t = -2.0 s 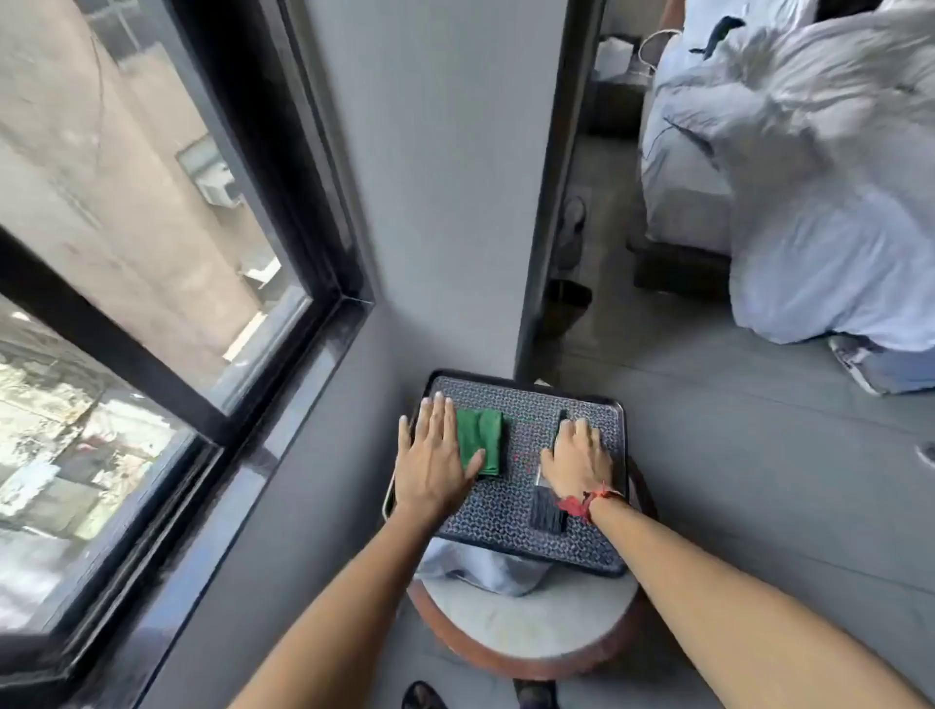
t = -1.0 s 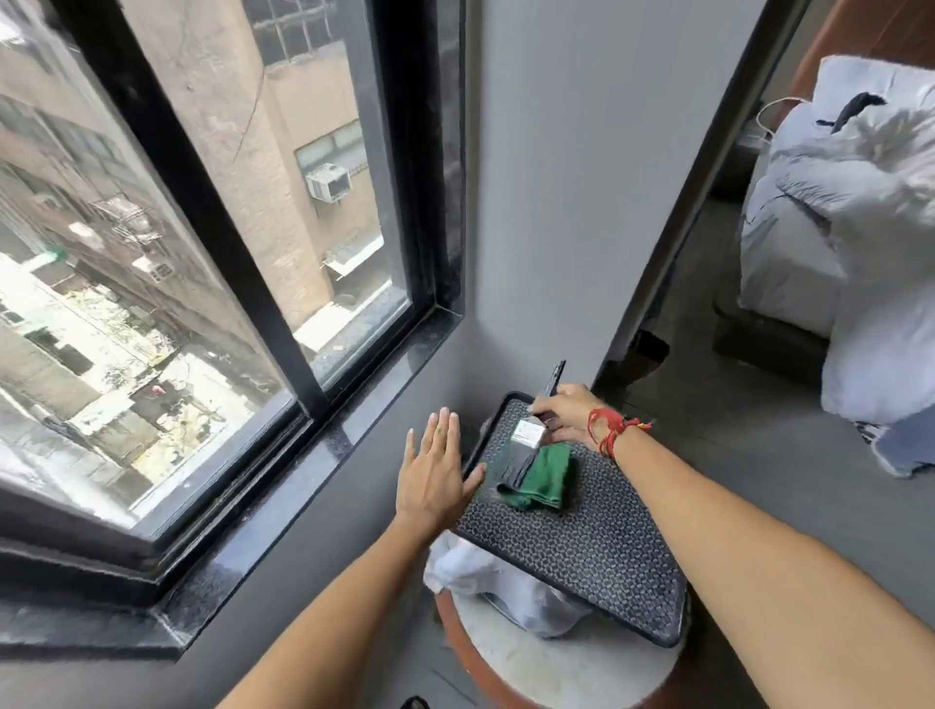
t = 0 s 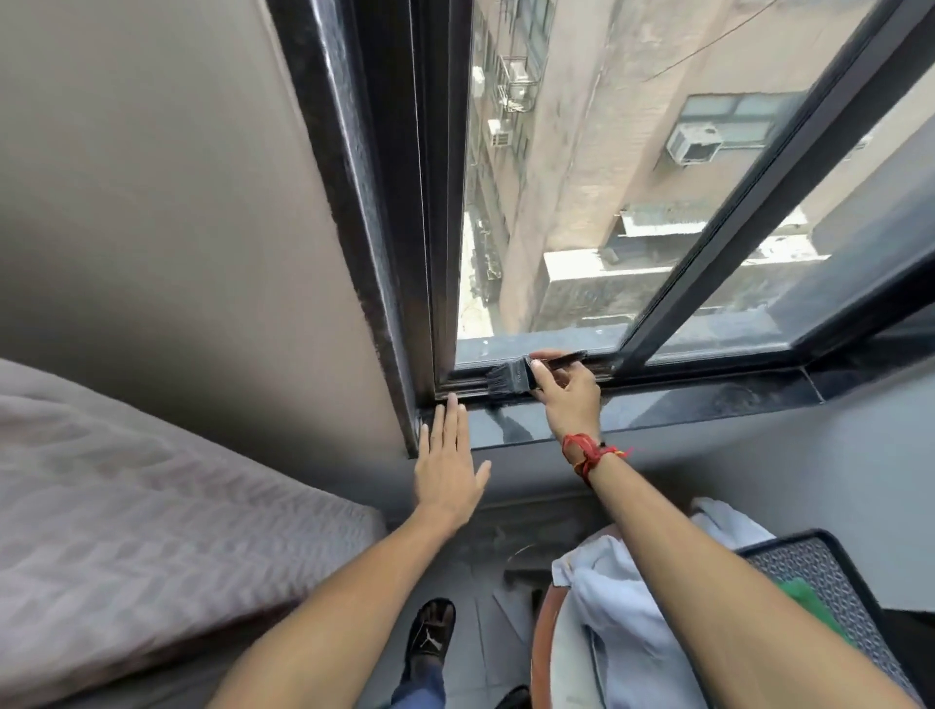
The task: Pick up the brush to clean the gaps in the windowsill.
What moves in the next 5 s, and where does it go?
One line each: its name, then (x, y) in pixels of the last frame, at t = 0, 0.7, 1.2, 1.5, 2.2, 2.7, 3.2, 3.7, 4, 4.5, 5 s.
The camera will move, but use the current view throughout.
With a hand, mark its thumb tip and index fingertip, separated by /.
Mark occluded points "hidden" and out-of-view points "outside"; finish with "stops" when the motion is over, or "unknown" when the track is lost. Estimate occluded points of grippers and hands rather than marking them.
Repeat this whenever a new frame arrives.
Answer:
black paintbrush: (522, 374) (632, 361) (494, 378) (463, 377) (592, 354) (454, 369) (591, 360) (480, 382) (495, 375) (640, 367) (703, 390)
left hand: (490, 459)/(457, 405) (498, 463)/(456, 411) (500, 461)/(456, 410) (498, 460)/(456, 409) (500, 466)/(457, 412) (499, 467)/(457, 412) (500, 465)/(456, 411) (499, 466)/(458, 411) (499, 465)/(457, 411) (518, 458)/(473, 408) (682, 443)/(677, 391)
right hand: (535, 360)/(529, 359) (626, 357)/(619, 358) (498, 379)/(487, 382) (480, 377)/(467, 381) (620, 356)/(590, 358) (468, 368)/(451, 371) (622, 369)/(591, 369) (505, 384)/(478, 387) (514, 380)/(497, 379) (650, 364)/(640, 359) (733, 386)/(741, 393)

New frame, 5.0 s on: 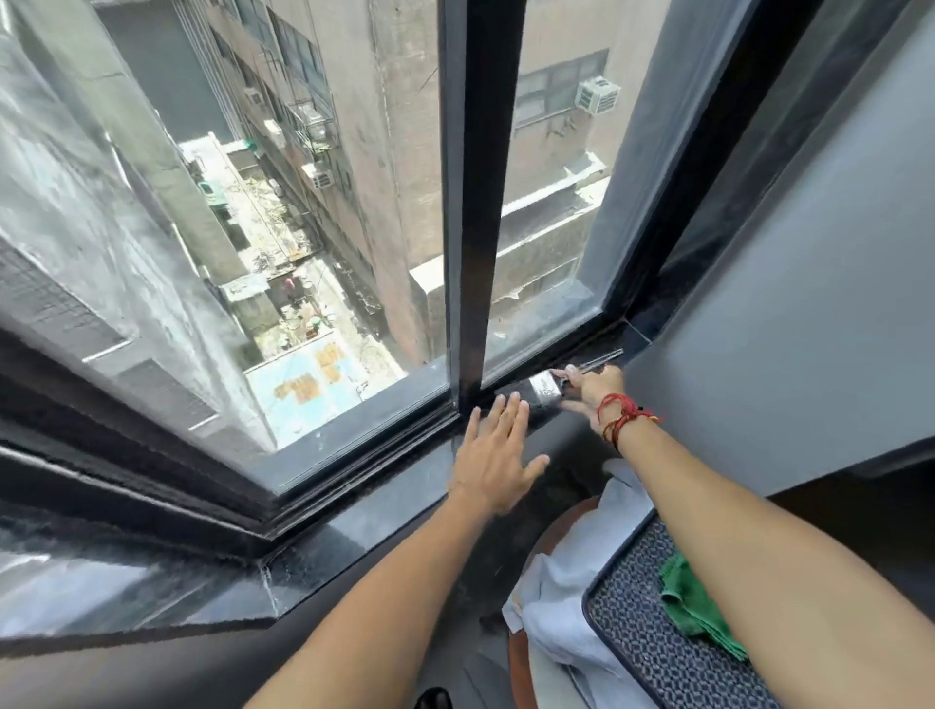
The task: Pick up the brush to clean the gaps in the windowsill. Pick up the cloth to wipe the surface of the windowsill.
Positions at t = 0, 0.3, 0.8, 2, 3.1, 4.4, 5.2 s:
green cloth: (698, 604) (698, 604) (698, 604) (706, 583) (421, 428) (345, 498) (400, 461)
left hand: (545, 454)/(521, 401) (553, 450)/(533, 400) (558, 446)/(535, 395) (681, 605)/(649, 526) (369, 573)/(294, 542) stops
right hand: (566, 372)/(579, 373) (570, 364)/(581, 373) (576, 382)/(592, 383) (703, 583)/(732, 576) (447, 445)/(422, 410) (371, 501)/(329, 481) (418, 492)/(383, 449)

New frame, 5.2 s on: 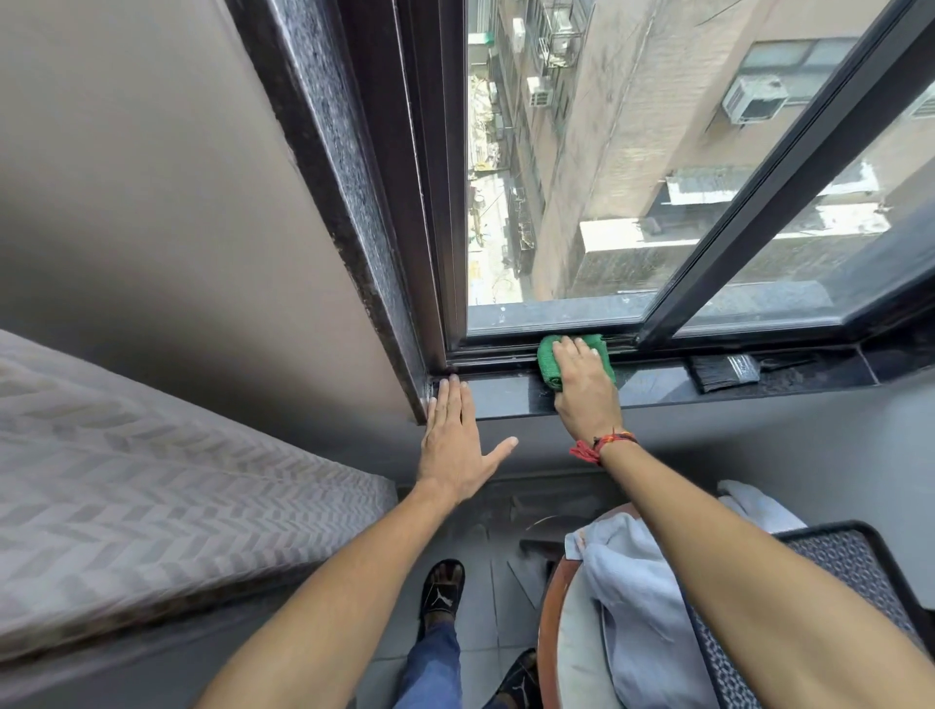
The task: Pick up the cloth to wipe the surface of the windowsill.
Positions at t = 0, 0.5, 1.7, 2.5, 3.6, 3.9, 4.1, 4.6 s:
green cloth: (573, 360) (493, 365) (611, 393) (514, 398) (475, 401) (479, 406) (520, 401) (557, 399)
left hand: (515, 434)/(460, 382) (513, 440)/(459, 385) (505, 434)/(461, 381) (538, 430)/(512, 387) (521, 426)/(469, 381) (508, 432)/(479, 383) (542, 433)/(525, 381) (571, 449)/(552, 379)
right hand: (576, 393)/(561, 343) (513, 396)/(479, 351) (582, 427)/(591, 367) (553, 429)/(581, 362) (604, 458)/(620, 378) (607, 458)/(622, 378) (614, 457)/(620, 378) (632, 455)/(626, 378)

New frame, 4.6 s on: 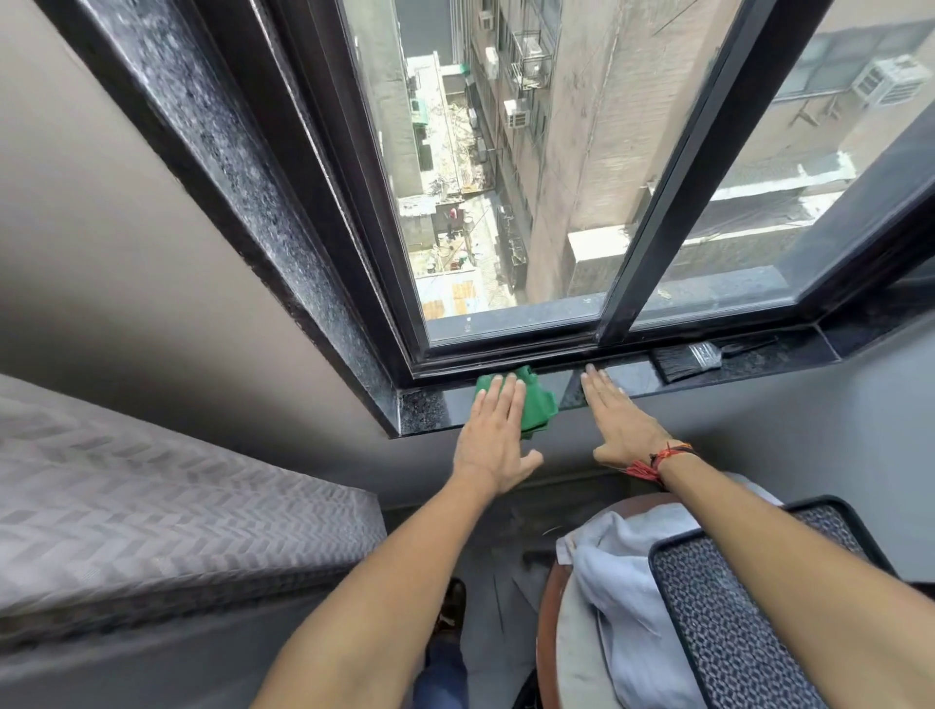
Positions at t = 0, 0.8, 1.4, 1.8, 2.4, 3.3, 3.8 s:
black paintbrush: (706, 355) (706, 355) (706, 355) (706, 355) (708, 352) (591, 368) (495, 395)
green cloth: (519, 399) (542, 389) (617, 380) (620, 376) stops
left hand: (540, 449)/(515, 381) (480, 428)/(472, 387) (492, 433)/(470, 388) (613, 417)/(610, 376) (696, 391)/(688, 374) (593, 407)/(588, 366) (504, 433)/(492, 387)
right hand: (600, 450)/(588, 374) (505, 412)/(521, 373) (595, 405)/(605, 359) (633, 383)/(622, 355) (739, 347)/(737, 357) (610, 366)/(608, 372) (520, 398)/(520, 409)

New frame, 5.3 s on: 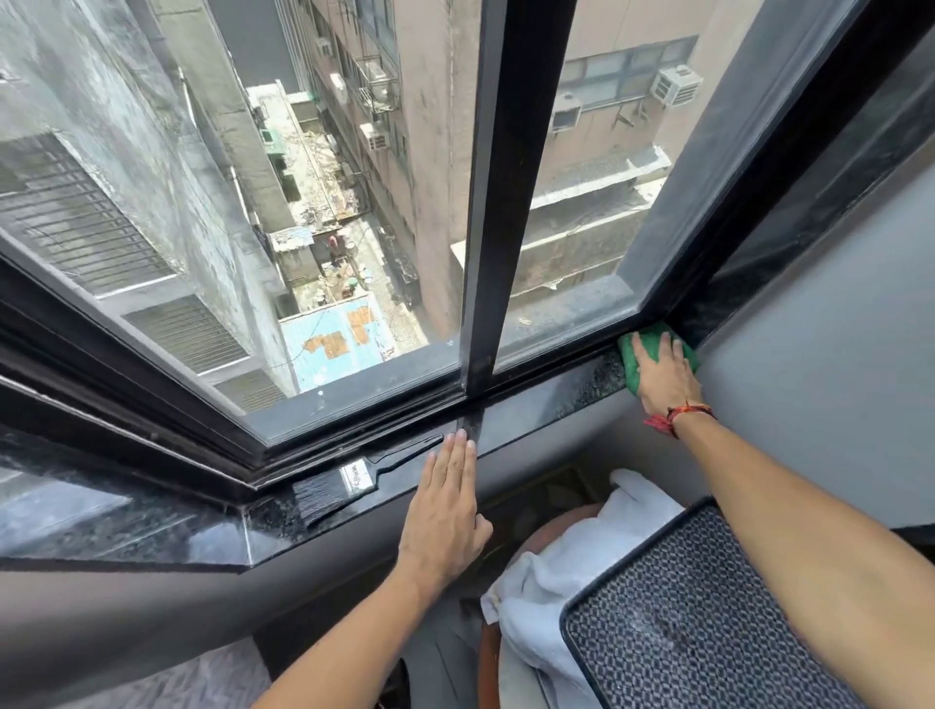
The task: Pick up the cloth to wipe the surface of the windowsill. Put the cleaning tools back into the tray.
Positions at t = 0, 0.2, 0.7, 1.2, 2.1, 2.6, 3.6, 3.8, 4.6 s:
black paintbrush: (356, 477) (356, 477) (356, 477) (356, 477) (356, 477) (356, 477) (359, 475) (402, 477) outside
green cloth: (654, 357) (656, 358) (535, 412) (526, 423) (702, 603) (691, 617) stops
left hand: (475, 515)/(466, 445) (478, 511)/(467, 443) (489, 476)/(472, 435) (506, 424)/(501, 414) (679, 591)/(659, 569) (599, 542)/(581, 546) (328, 509)/(335, 503) (384, 515)/(373, 502) outside
right hand: (656, 375)/(643, 331) (651, 373)/(644, 332) (522, 432)/(513, 389) (528, 422)/(540, 429) (741, 635)/(743, 605) (653, 558)/(647, 536) (387, 451)/(394, 453) (434, 460)/(440, 458) outside

